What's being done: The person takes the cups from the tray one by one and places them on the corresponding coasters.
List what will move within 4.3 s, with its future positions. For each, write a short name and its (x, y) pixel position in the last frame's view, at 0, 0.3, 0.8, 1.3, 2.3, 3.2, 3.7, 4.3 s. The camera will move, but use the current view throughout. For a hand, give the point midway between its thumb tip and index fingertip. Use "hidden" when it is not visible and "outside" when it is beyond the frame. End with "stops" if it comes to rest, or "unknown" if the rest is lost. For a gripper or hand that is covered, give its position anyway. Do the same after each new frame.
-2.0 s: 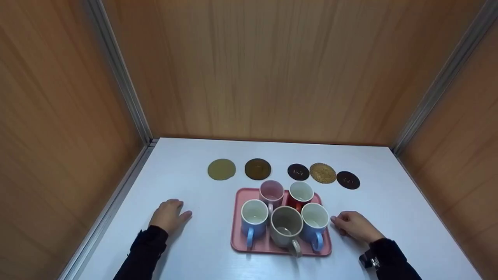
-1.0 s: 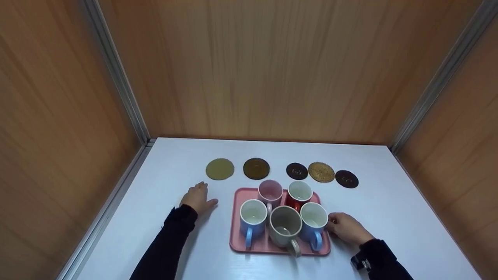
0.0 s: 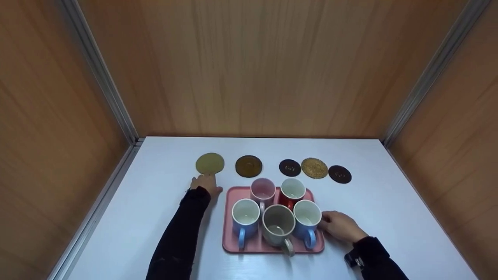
large brown coaster: (248, 166) (248, 166) (248, 166) (248, 166) (243, 164) (243, 155) stops
left hand: (214, 183) (212, 182) (212, 178) (210, 177) (241, 173) (234, 171) unknown
right hand: (312, 223) (311, 224) (312, 224) (313, 224) (312, 223) (315, 224) (312, 223) (318, 193)

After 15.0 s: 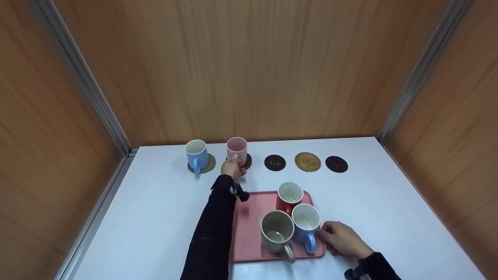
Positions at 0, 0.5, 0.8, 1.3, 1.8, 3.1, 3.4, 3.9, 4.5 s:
light blue mug: (305, 223) (305, 223) (305, 223) (305, 223) (305, 223) (308, 224) (320, 220) (347, 183) hidden
left hand: (234, 159) (233, 162) (231, 162) (236, 211) (237, 238) (222, 229) stops
right hand: (316, 236) (316, 236) (316, 236) (317, 236) (318, 234) (316, 243) (331, 237) (355, 200) unknown

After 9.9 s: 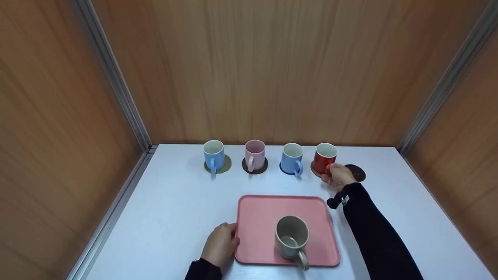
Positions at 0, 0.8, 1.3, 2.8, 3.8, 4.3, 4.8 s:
large gray-beige mug: (291, 237) (291, 237) (291, 237) (297, 237) (341, 190) (367, 160) hidden
right hand: (325, 167) (327, 194) (305, 245) (314, 254) (353, 207) (369, 172) unknown

